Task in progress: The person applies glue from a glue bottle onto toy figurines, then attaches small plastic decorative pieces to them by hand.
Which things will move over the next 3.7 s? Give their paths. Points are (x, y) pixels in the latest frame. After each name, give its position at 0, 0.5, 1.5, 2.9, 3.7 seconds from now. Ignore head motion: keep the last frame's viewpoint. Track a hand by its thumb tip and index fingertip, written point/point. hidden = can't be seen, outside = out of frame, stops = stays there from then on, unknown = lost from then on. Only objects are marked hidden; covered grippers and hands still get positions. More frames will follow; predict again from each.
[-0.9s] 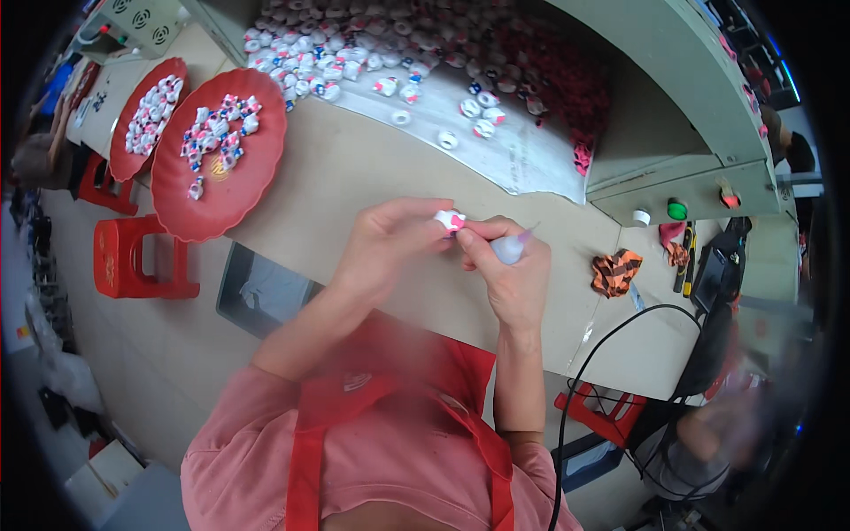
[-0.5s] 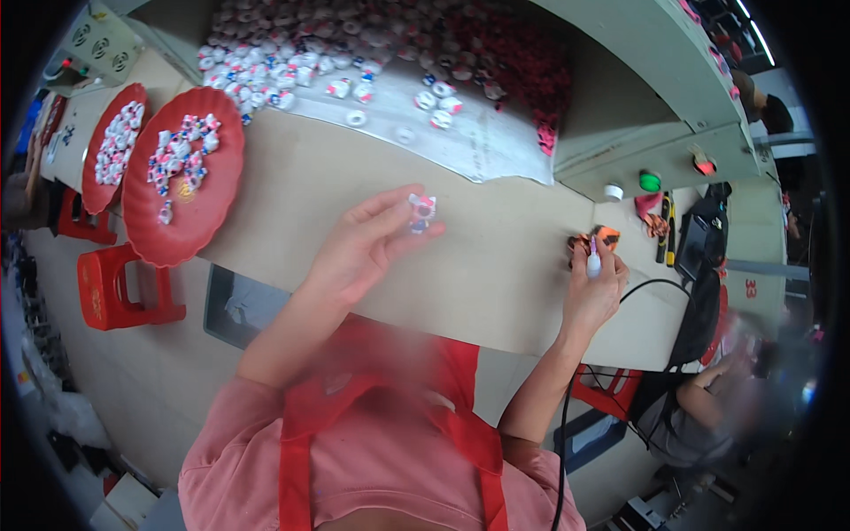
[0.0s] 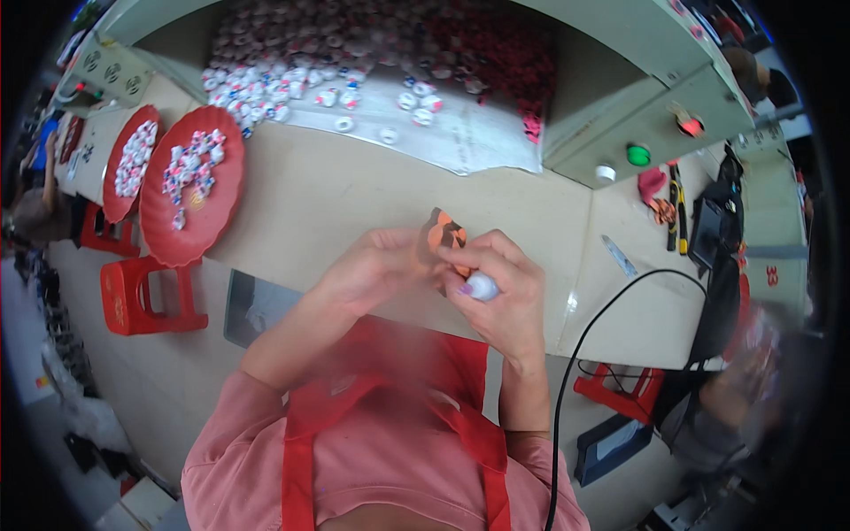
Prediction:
translucent glue bottle with purple nozzle: (481, 285) (567, 249) (475, 285) (483, 258) (458, 212)
orange and black striped cloth: (445, 236) (591, 225) stops
white and pink cat figurine: (349, 97) (361, 121) (400, 199) (408, 189) (389, 188)
left hand: (414, 241)/(435, 235) (348, 80)/(335, 75) (404, 222)/(407, 177) (402, 210)/(410, 175) (391, 212)/(395, 174)
right hand: (463, 268)/(454, 248) (545, 235)/(563, 219) (456, 274)/(475, 252) (468, 239)/(479, 228) (411, 204)/(421, 199)

